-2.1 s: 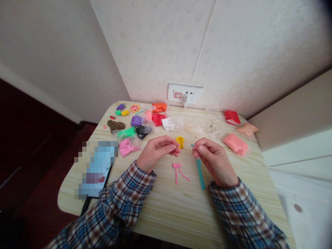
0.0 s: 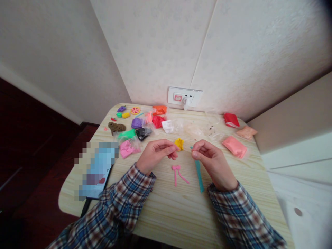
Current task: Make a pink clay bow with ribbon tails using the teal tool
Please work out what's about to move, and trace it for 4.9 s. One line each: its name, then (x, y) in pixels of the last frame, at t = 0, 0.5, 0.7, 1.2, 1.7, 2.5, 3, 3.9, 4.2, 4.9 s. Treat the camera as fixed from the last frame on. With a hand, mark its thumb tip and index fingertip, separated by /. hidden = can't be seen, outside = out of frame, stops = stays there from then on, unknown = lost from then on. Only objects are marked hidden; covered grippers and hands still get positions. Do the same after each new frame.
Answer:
tiny pink clay piece: hidden hidden (189, 151) (186, 153) (178, 167) (176, 166) (179, 169) (180, 171) (180, 170) (183, 166)
left hand: (180, 149)/(178, 151) (180, 151)/(179, 151) (181, 154)/(177, 151) (179, 154)/(178, 154) (176, 167)/(174, 169) (173, 165)/(176, 166) (178, 168)/(180, 168) (181, 170)/(178, 170) (181, 167)/(177, 169) (166, 155)/(170, 154)
right hand: (190, 152)/(192, 153) (190, 151)/(189, 152) (189, 153)/(190, 152) (187, 155)/(187, 154) (181, 168)/(181, 169) (182, 170)/(180, 168) (183, 169)/(180, 168) (187, 172)/(180, 171) (186, 171)/(181, 170) (185, 168)/(182, 165)

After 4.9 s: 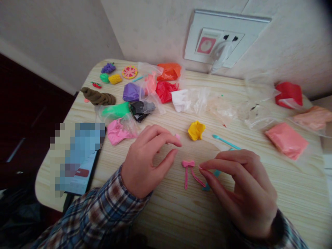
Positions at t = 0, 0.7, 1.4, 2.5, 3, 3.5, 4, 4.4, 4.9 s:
tiny pink clay piece: (201, 168) (199, 182) (198, 181) (222, 162) (217, 167) (224, 173) (216, 171) (210, 166) (191, 164)
left hand: (174, 149)/(181, 147) (199, 183)/(195, 183) (200, 182)/(191, 181) (196, 164)/(186, 165) (197, 167)/(196, 164) (201, 172)/(191, 171) (194, 163)/(184, 171) (184, 156)/(192, 160) (187, 163)/(186, 165)
right hand: (204, 170)/(201, 168) (209, 181)/(202, 183) (205, 178)/(200, 180) (221, 161)/(222, 163) (215, 167)/(208, 167) (217, 169)/(215, 175) (212, 171)/(213, 172) (207, 167)/(207, 168) (198, 167)/(196, 167)

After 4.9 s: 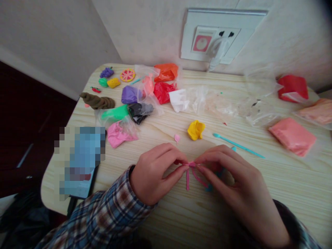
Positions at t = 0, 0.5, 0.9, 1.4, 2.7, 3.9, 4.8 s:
tiny pink clay piece: (192, 165) (188, 164) (193, 168) (191, 164) (191, 173) (189, 164) (190, 164)
left hand: (187, 164)/(187, 166) (183, 162)/(189, 165) (189, 166)/(187, 168) (186, 163)/(189, 166) (186, 165)/(180, 171) (187, 163)/(189, 162) (190, 165)/(190, 163)
right hand: (199, 167)/(197, 168) (196, 167)/(194, 167) (197, 167)/(197, 170) (201, 166)/(196, 168) (199, 181)/(193, 179) (194, 166)/(192, 165) (195, 166)/(196, 166)

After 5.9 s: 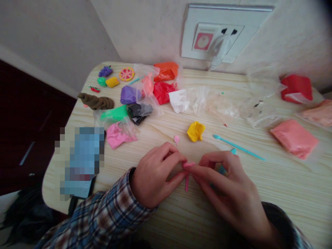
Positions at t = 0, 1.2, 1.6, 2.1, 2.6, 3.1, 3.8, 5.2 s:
flat teal clay knife: (222, 169) (222, 169) (222, 169) (222, 169) (222, 169) (222, 169) (222, 169) (229, 179)
right hand: (200, 175)/(187, 167) (213, 173)/(200, 166) (210, 174)/(195, 167) (203, 175)/(191, 165) (204, 177)/(191, 165) (207, 177)/(193, 167) (210, 176)/(198, 169) (231, 182)/(225, 178)

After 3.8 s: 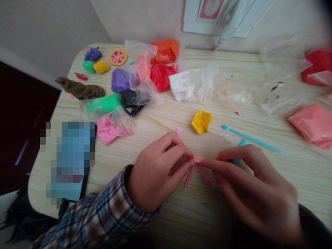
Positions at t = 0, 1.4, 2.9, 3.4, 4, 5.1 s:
flat teal clay knife: (235, 164) (242, 176) (228, 161) (227, 161) stops
right hand: (220, 172)/(205, 165) (243, 178)/(235, 174) (220, 160)/(224, 165) (219, 161)/(223, 165) (222, 161)/(226, 165) (222, 162)/(225, 165)

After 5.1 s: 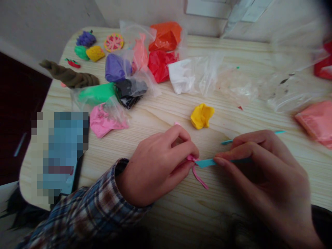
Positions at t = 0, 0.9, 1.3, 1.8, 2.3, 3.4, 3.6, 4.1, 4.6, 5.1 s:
pink clay bow with ribbon tails: (192, 163) (193, 162) (193, 163) (193, 160) (201, 164) (201, 163) (204, 162) (205, 160) stops
flat teal clay knife: (226, 161) (228, 161) (231, 162) (221, 166) (226, 168) (238, 177) (238, 175) (242, 169) (234, 163) (231, 163)
left hand: (191, 159)/(197, 157) (191, 159)/(197, 158) (191, 159)/(197, 158) (198, 162)/(194, 157) (203, 168)/(201, 162) (202, 167)/(206, 154) (203, 167)/(204, 153) (201, 161)/(204, 151) (199, 163)/(203, 152) unknown
right hand: (220, 160)/(223, 163) (220, 160)/(223, 162) (225, 160)/(227, 161) (211, 167)/(204, 152) (222, 163)/(205, 156) (239, 174)/(234, 158) (238, 175)/(232, 169) (244, 170)/(238, 157) (245, 170)/(227, 162) (243, 174)/(223, 169)

